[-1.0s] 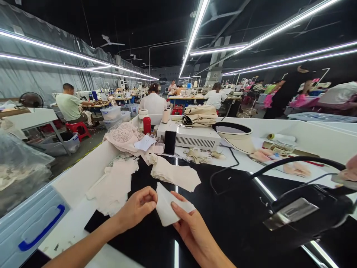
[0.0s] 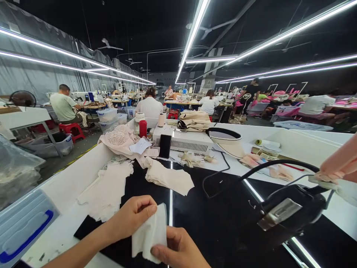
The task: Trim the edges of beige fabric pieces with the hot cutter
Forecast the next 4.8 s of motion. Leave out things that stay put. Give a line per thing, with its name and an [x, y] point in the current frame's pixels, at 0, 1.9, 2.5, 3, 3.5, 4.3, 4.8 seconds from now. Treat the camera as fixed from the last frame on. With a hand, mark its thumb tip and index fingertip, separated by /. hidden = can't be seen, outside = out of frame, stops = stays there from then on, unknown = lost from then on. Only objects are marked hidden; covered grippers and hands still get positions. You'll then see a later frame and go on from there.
pale beige fabric piece: [151, 234] [157, 227] [161, 232] [162, 232] [162, 231] stops
black corded hot cutter: [283, 212] [283, 212] [271, 230] [273, 257] [268, 250] [262, 247] [260, 245]
left hand: [159, 206]/[152, 216] [171, 261]/[180, 255] outside outside outside [191, 266]/outside [188, 265]/outside

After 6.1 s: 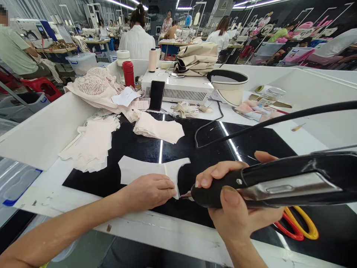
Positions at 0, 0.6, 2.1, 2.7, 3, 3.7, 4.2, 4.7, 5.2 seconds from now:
pale beige fabric piece: [153, 171] [152, 171] [151, 169] [152, 170] [152, 170] [150, 184] [143, 183] stops
black corded hot cutter: [283, 183] [271, 180] [273, 179] [263, 179] [267, 179] [314, 169] [282, 168] stops
left hand: [174, 194]/[177, 195] [172, 195]/[177, 195] [168, 194]/[175, 196] [169, 195]/[173, 197] [169, 194]/[173, 197] [164, 213]/[169, 215] [188, 192]/[191, 193] [184, 190]/[189, 189] [183, 188]/[189, 189]
right hand: [219, 178]/[258, 154] [209, 177]/[245, 154] [209, 175]/[243, 153] [206, 176]/[239, 154] [209, 175]/[244, 153] [245, 161]/[286, 146] [229, 163]/[266, 156] stops

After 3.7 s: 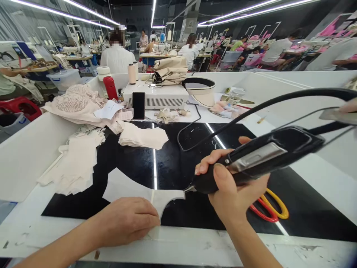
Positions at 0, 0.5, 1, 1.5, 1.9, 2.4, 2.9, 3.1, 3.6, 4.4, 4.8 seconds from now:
pale beige fabric piece: [139, 194] [133, 195] [131, 193] stops
black corded hot cutter: [257, 159] [240, 161] [242, 160] [241, 160] [241, 159] [235, 156] [242, 163] [243, 162] [242, 163] [238, 159] [242, 165]
left hand: [155, 224]/[161, 225] [177, 196]/[180, 196] [173, 195]/[178, 193] [172, 193]/[178, 193] [169, 192]/[176, 191] stops
right hand: [211, 159]/[238, 142] [201, 162]/[227, 152] [200, 162]/[228, 152] [200, 163]/[228, 154] [200, 160]/[226, 152] [196, 158]/[223, 147] [208, 162]/[226, 146] [209, 162]/[229, 143] [206, 163]/[228, 144] [204, 159]/[222, 148] [205, 164]/[227, 145]

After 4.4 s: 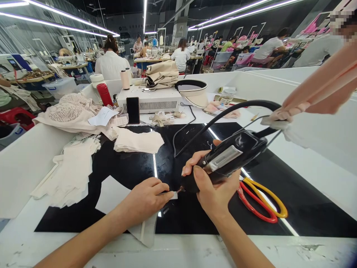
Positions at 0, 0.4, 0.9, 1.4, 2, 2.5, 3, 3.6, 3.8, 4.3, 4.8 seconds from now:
black corded hot cutter: [225, 160] [229, 166] [230, 168] [232, 165] [229, 162] [227, 162] [212, 160] [223, 163] [225, 164] [216, 170] [225, 171]
left hand: [168, 195]/[172, 194] [167, 194]/[172, 194] [161, 197]/[167, 197] [158, 199]/[164, 201] [159, 203]/[163, 206] [156, 201]/[166, 204] [157, 202]/[166, 205] [157, 200]/[166, 204] [157, 201]/[166, 204] [156, 202]/[165, 204] [154, 200]/[164, 202]
right hand: [193, 162]/[210, 150] [195, 167]/[215, 146] [195, 169]/[216, 148] [195, 167]/[216, 146] [193, 164]/[215, 145] [192, 163]/[213, 144] [181, 162]/[200, 146] [190, 164]/[209, 147] [191, 165]/[209, 148] [185, 173]/[205, 151] [189, 173]/[209, 151]

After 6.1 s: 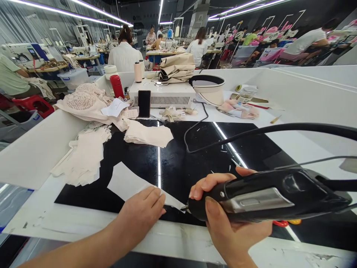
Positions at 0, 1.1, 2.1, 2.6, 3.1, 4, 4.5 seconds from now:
pale beige fabric piece: [141, 190] [144, 191] [146, 191] [146, 190] [153, 197] [155, 205] [152, 210]
black corded hot cutter: [264, 198] [234, 165] [212, 154] [207, 150] [262, 187] [283, 193] [284, 195]
left hand: [161, 204]/[165, 196] [177, 239]/[173, 202] [176, 240]/[174, 202] [165, 210]/[169, 197] [153, 199]/[157, 192] [153, 203]/[155, 199] [187, 227]/[190, 222]
right hand: [203, 185]/[236, 170] [190, 167]/[214, 147] [176, 158]/[198, 139] [176, 156]/[198, 136] [213, 188]/[240, 157] [220, 190]/[250, 165] [219, 192]/[249, 167]

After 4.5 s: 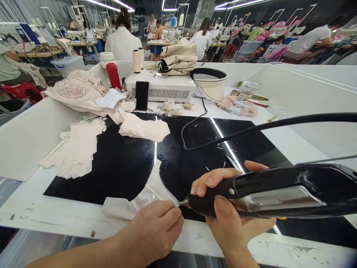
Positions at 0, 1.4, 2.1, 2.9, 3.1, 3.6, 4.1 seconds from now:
pale beige fabric piece: [145, 203] [144, 200] [144, 200] [151, 207] [155, 206] [154, 208] [153, 210]
black corded hot cutter: [280, 194] [258, 181] [241, 171] [239, 170] [244, 175] [246, 182] [247, 182]
left hand: [178, 219]/[182, 215] [167, 209]/[174, 203] [161, 204]/[172, 202] [171, 220]/[173, 205] [154, 191]/[163, 191] [147, 183]/[158, 183] [146, 191]/[167, 196]
right hand: [212, 189]/[246, 164] [205, 182]/[236, 155] [194, 171]/[220, 148] [191, 172]/[216, 148] [194, 177]/[220, 153] [195, 181]/[223, 157] [192, 179]/[220, 158]

